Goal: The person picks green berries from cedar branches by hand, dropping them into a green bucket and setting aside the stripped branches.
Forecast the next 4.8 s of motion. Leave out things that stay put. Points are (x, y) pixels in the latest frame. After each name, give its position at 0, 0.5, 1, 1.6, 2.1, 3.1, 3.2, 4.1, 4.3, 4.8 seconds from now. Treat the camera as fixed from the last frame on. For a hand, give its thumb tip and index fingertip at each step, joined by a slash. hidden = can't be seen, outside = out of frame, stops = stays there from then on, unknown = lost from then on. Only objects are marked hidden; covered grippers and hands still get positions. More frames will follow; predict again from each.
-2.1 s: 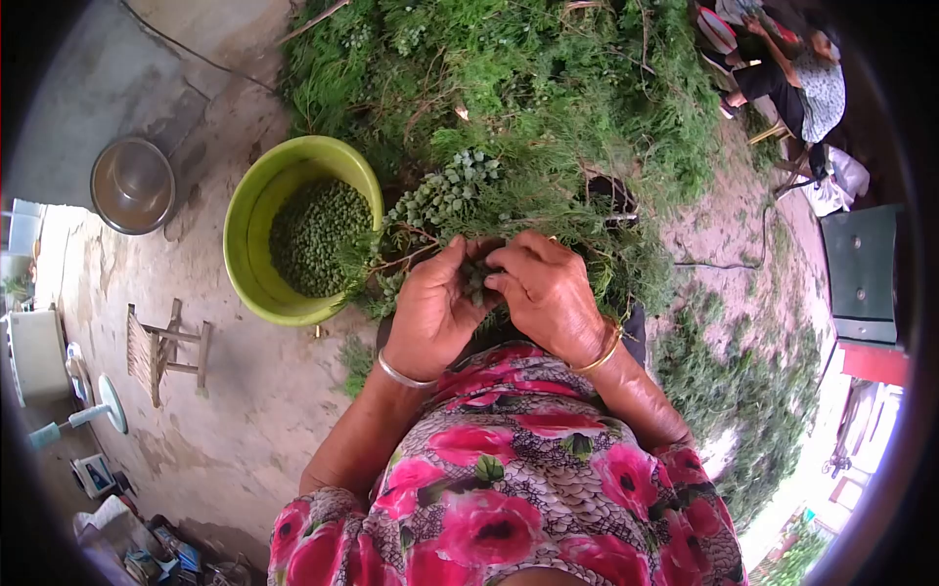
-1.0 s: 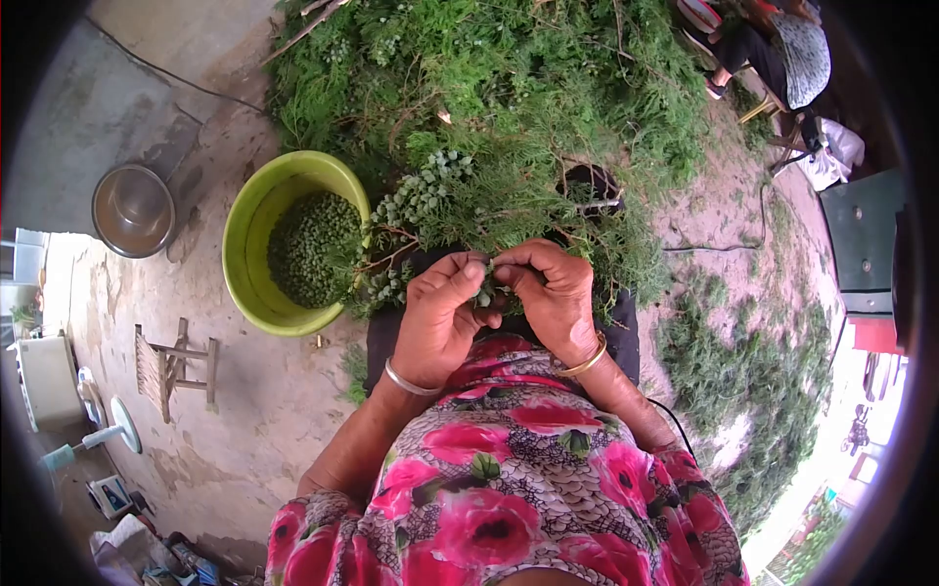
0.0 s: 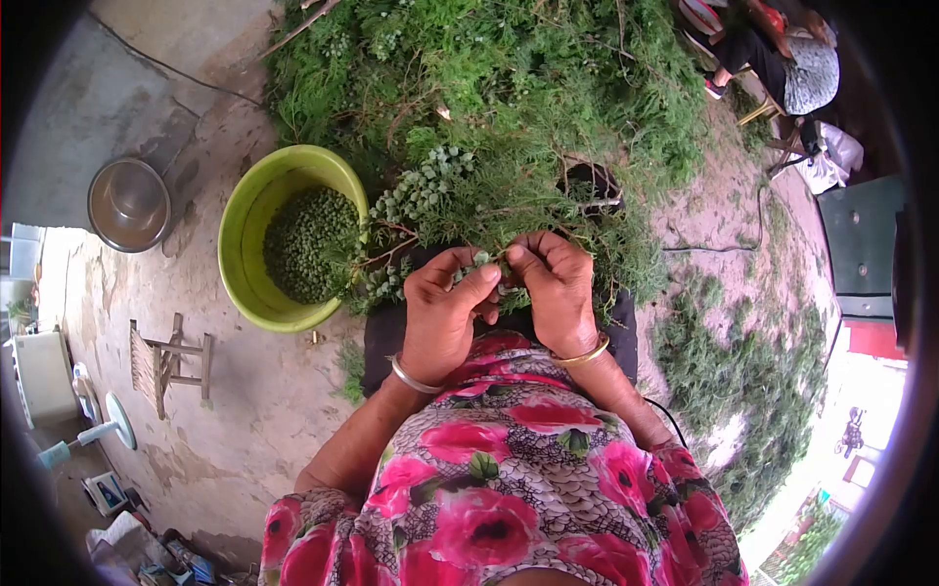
cedar branch with green berries: (489, 221) (487, 221) (485, 221) (480, 216) (475, 209) (454, 208) (453, 208) (457, 210) (468, 210) (459, 210)
handful of green berries: (467, 278) (462, 298) (431, 288) (390, 275) hidden hidden hidden hidden hidden hidden
left hand: (492, 271)/(492, 260) (463, 255)/(473, 255) (498, 283)/(486, 263) (358, 246)/(394, 234) (264, 236)/(241, 217) (394, 280)/(391, 262) (404, 295)/(393, 270) (404, 306)/(395, 299) (402, 336)/(397, 326) (403, 278)/(388, 282)
right hand: (514, 250)/(509, 253) (505, 261)/(501, 266) (505, 252)/(500, 255) (505, 274)/(499, 265) (477, 305)/(473, 293) (405, 233)/(389, 251) (398, 248)/(386, 258) (411, 272)/(399, 264) (418, 267)/(410, 264) (402, 262)/(392, 264)

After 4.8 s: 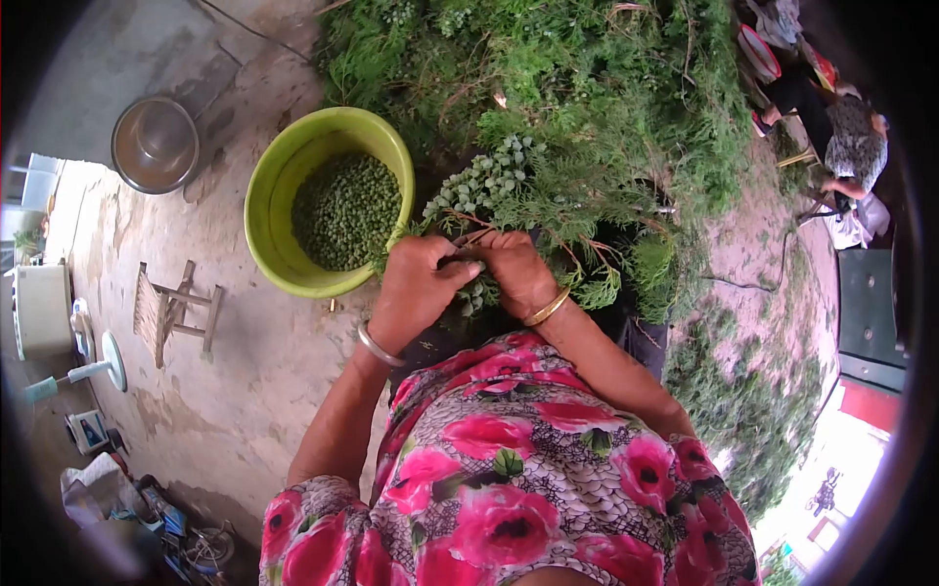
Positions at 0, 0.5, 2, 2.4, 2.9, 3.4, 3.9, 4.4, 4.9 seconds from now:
left hand: (463, 265)/(446, 266) (464, 284)/(462, 283) (462, 292)/(456, 276) (471, 297)/(467, 281) (463, 321)/(466, 307) (481, 294)/(471, 266) (474, 290)/(465, 270) (477, 305)/(476, 294) (451, 274)/(458, 260)
right hand: (463, 248)/(453, 247) (468, 250)/(459, 253) (465, 249)/(478, 255) (466, 249)/(482, 256) (464, 243)/(463, 247) (467, 248)/(464, 249) (467, 247)/(460, 246) (464, 253)/(461, 250) (465, 251)/(486, 262)

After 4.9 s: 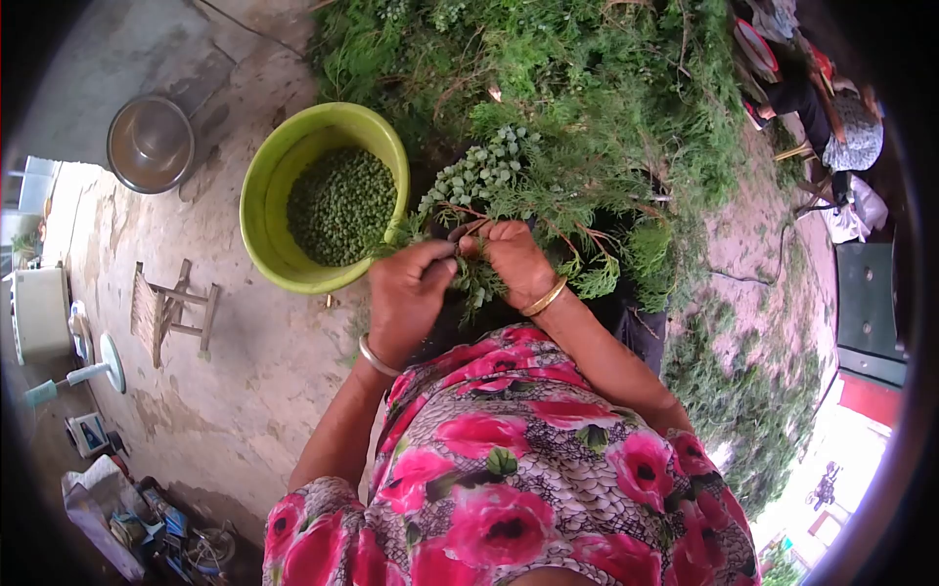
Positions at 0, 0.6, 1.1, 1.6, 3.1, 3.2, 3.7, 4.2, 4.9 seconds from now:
handful of green berries: hidden (428, 294) hidden hidden (461, 281) (460, 285) (369, 242) (278, 200) hidden
left hand: (445, 266)/(452, 252) (430, 298)/(441, 288) (461, 293)/(456, 269) (469, 287)/(462, 269) (486, 285)/(471, 261) (479, 287)/(468, 265) (425, 291)/(433, 286) (247, 180)/(255, 160) (463, 249)/(460, 262)
right hand: (460, 243)/(481, 253) (462, 240)/(465, 243) (462, 239)/(455, 233) (459, 242)/(464, 245) (465, 230)/(463, 230) (462, 233)/(459, 234) (460, 237)/(460, 238) (461, 235)/(453, 231) (493, 249)/(486, 244)

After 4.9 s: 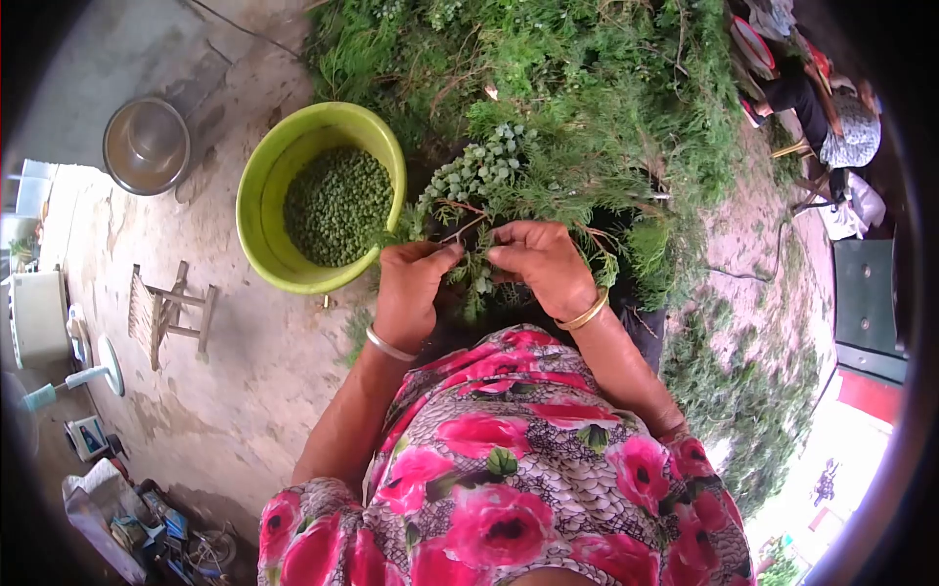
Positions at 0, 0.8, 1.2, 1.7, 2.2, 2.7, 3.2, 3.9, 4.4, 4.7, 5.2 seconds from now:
left hand: (461, 249)/(459, 262) (461, 272)/(471, 258) (457, 278)/(463, 259) (450, 248)/(454, 246) (458, 250)/(462, 242) (452, 249)/(458, 236) (458, 250)/(462, 244) (453, 243)/(453, 232) (457, 245)/(457, 239) (467, 248)/(467, 244) (461, 244)/(457, 236)
right hand: (492, 248)/(485, 243) (482, 275)/(478, 260) (482, 287)/(484, 275) (473, 250)/(467, 247) (475, 259)/(476, 264) (490, 248)/(476, 231) (479, 244)/(471, 245) (464, 278)/(482, 250) (476, 274)/(479, 255) (484, 278)/(485, 256) (487, 266)/(487, 248)

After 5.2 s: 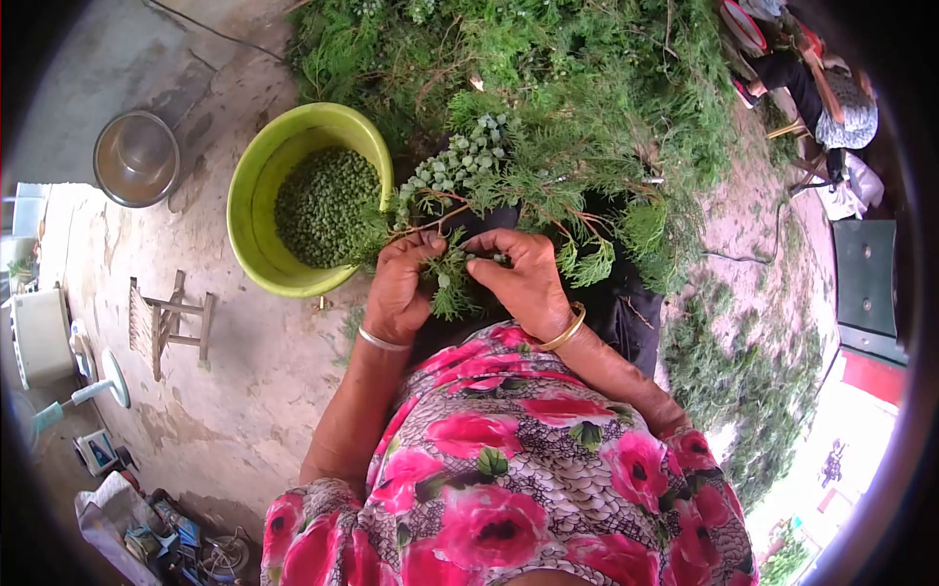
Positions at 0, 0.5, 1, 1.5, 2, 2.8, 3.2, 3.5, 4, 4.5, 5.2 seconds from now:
handful of green berries: (499, 259) hidden hidden hidden hidden (540, 278) (496, 253) (511, 258) (506, 255) (523, 260) (502, 295)
left hand: (443, 242)/(439, 234) (447, 244)/(443, 234) (429, 234)/(427, 231) (440, 240)/(442, 231) (440, 249)/(446, 228) (450, 244)/(452, 235) (453, 245)/(451, 232) (454, 241)/(452, 230) (456, 239)/(454, 230) (457, 242)/(457, 235) (459, 245)/(459, 245)
right hand: (470, 264)/(470, 246) (478, 252)/(472, 267) (543, 503)/(532, 461) outside (481, 259)/(480, 248) (524, 250)/(510, 245) (466, 265)/(474, 256) (499, 269)/(489, 253) (484, 263)/(481, 251) (496, 278)/(499, 266) (503, 282)/(496, 285)

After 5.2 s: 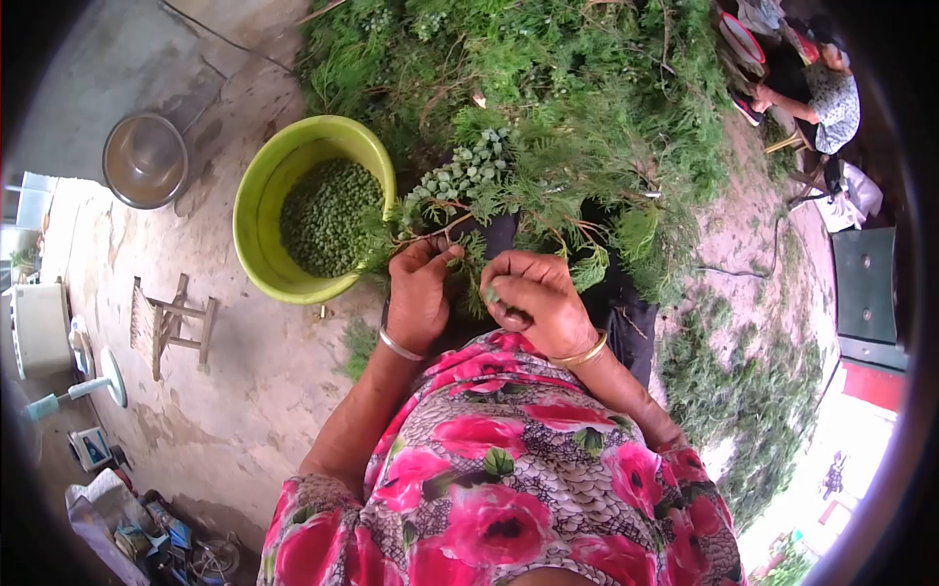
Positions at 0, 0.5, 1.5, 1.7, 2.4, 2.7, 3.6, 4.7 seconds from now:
handful of green berries: (496, 297) (516, 279) (544, 253) hidden hidden hidden hidden (368, 246)
left hand: (457, 252)/(457, 252) (457, 250)/(457, 243) (462, 247)/(460, 243) (461, 249)/(458, 244) (462, 251)/(454, 252) (465, 255)/(461, 253) (463, 253)/(459, 252) (336, 216)/(368, 209)
right hand: (498, 285)/(490, 288) (513, 215)/(516, 217) (538, 230)/(532, 226) (570, 218)/(554, 210) (592, 214)/(566, 206) (575, 221)/(557, 208) (586, 244)/(560, 233) (496, 226)/(495, 189)

